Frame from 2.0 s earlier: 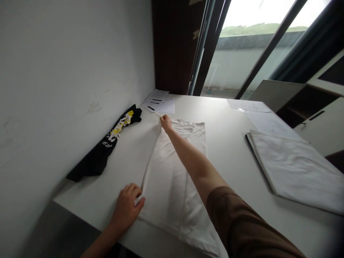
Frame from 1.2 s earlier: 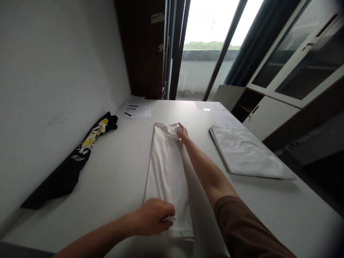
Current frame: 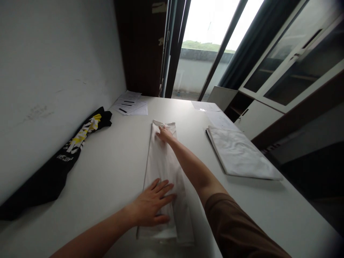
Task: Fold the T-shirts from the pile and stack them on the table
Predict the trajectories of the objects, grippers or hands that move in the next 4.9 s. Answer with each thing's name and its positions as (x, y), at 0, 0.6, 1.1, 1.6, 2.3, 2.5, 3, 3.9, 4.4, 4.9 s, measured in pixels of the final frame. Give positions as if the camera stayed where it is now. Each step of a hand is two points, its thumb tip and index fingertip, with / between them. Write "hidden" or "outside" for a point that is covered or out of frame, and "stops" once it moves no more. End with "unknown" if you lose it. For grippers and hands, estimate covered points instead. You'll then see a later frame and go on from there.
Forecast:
white T-shirt: (164, 171) (164, 171) (164, 171) (164, 171) (167, 174) (167, 178) (178, 246) (166, 190) (183, 214) (183, 214)
left hand: (169, 223)/(178, 197) (170, 222)/(177, 197) (170, 252)/(184, 234) (143, 211)/(160, 208) (142, 217)/(159, 216) (141, 216)/(158, 217) outside (150, 148)/(149, 151) (162, 180)/(164, 167) (156, 168)/(158, 158)
right hand: (158, 132)/(160, 126) (162, 133)/(164, 128) (175, 152)/(172, 145) (195, 239)/(182, 216) (180, 236)/(168, 223) (179, 236)/(166, 222) outside (171, 149)/(172, 152) (166, 155)/(164, 152) (161, 167)/(162, 155)

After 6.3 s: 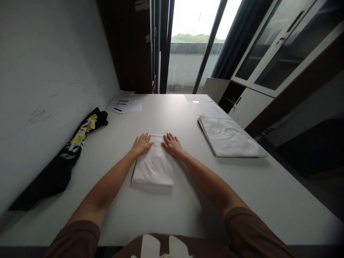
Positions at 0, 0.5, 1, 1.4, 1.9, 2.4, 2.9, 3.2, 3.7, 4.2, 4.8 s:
white T-shirt: (154, 162) (154, 162) (154, 162) (154, 162) (154, 162) (154, 160) (158, 162) (161, 162) (175, 152) (239, 126) (227, 135)
left hand: (152, 143)/(151, 136) (151, 160)/(151, 149) (144, 178)/(145, 162) (140, 168)/(138, 154) (143, 163)/(136, 151) (150, 149)/(148, 142) (156, 148)/(152, 137) (149, 145)/(152, 144) (144, 148)/(146, 146) (146, 149)/(147, 148) (146, 150)/(146, 148)
right hand: (162, 143)/(164, 136) (161, 154)/(163, 144) (161, 184)/(157, 166) (171, 178)/(167, 172) (169, 163)/(168, 157) (165, 152)/(164, 148) (161, 150)/(158, 148) (160, 150)/(159, 153) (178, 144)/(174, 144) (238, 121)/(234, 118) (235, 130)/(231, 124)

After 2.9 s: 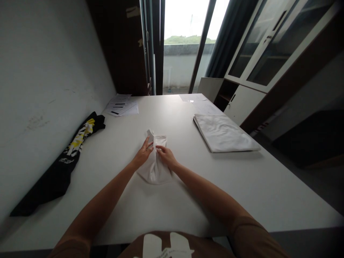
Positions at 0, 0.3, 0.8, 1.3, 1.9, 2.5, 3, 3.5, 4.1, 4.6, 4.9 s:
white T-shirt: (155, 161) (158, 160) (170, 150) (229, 122) (220, 132) (224, 132) (228, 130) (226, 129) (225, 132) stops
left hand: (152, 147)/(148, 137) (146, 144)/(148, 143) (141, 148)/(143, 146) (143, 149)/(144, 148) (144, 149)/(144, 148) (144, 150)/(144, 148) (145, 150)/(145, 148) (145, 150)/(145, 149) (145, 150)/(145, 149) stops
right hand: (158, 148)/(155, 147) (157, 149)/(156, 152) (173, 142)/(170, 142) (229, 117)/(226, 113) (229, 125)/(225, 120) (236, 135)/(240, 132) (219, 140)/(222, 138) (227, 138)/(225, 137) (210, 124)/(208, 120) (215, 123)/(216, 119) (217, 126)/(220, 122)

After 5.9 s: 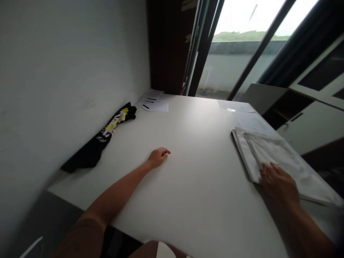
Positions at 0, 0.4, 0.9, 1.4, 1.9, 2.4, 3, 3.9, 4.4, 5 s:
black T-shirt with yellow and white print: (105, 134) (105, 134) (112, 137) (167, 153) (187, 178) (184, 176) (187, 170) (189, 166) (197, 161) (190, 154)
left hand: (167, 153)/(170, 154) (130, 139)/(130, 135) (114, 137)/(114, 137) (171, 173)/(179, 165) (181, 200)/(179, 198) (166, 139)/(166, 137) (171, 149)/(173, 148) (172, 143)/(169, 133) (176, 140)/(179, 137) (166, 139)/(173, 142)
right hand: (260, 169)/(259, 159) (207, 160)/(204, 154) (189, 148)/(187, 144) (193, 145)/(189, 142) (175, 154)/(175, 150) (178, 153)/(178, 149) (188, 148)/(186, 146) (192, 142)/(187, 141) (206, 134)/(193, 137) (218, 128)/(203, 128)

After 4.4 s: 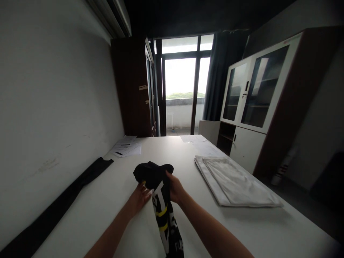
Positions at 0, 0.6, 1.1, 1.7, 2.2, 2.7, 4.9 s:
black T-shirt with yellow and white print: (161, 201) (154, 194) (163, 184) (158, 205) (155, 206) (152, 207) (150, 166)
left hand: (145, 183)/(148, 178) (136, 184)/(142, 186) (125, 178)/(124, 178) (129, 178)/(137, 182) (127, 182)/(127, 182) (129, 184)/(125, 176) outside/(20, 80)
right hand: (163, 170)/(155, 176) (169, 163)/(161, 166) (185, 155)/(177, 156) (160, 183)/(158, 185) (162, 199)/(157, 188) (159, 191)/(158, 178) (253, 52)/(237, 81)

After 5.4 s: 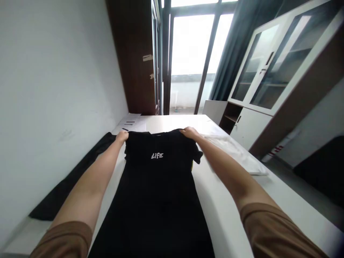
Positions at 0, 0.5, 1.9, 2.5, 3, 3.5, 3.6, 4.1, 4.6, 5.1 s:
black T-shirt with yellow and white print: (156, 190) (158, 190) (160, 183) (159, 184) (154, 183) (154, 185) (153, 186) (156, 187) (158, 190) (158, 190)
left hand: (129, 134)/(129, 135) (153, 155)/(154, 153) (154, 148)/(152, 143) (149, 149)/(148, 145) (126, 149)/(120, 146) (126, 153)/(123, 149) (124, 153)/(123, 149) (122, 144)/(132, 142) (127, 149)/(140, 147) (129, 148)/(141, 148)
right hand: (180, 131)/(183, 134) (176, 143)/(175, 142) (189, 153)/(190, 149) (188, 149)/(191, 145) (186, 150)/(187, 141) (187, 150)/(186, 144) (189, 149)/(187, 144) (183, 150)/(181, 148) (178, 157)/(177, 152) (178, 156)/(178, 152)

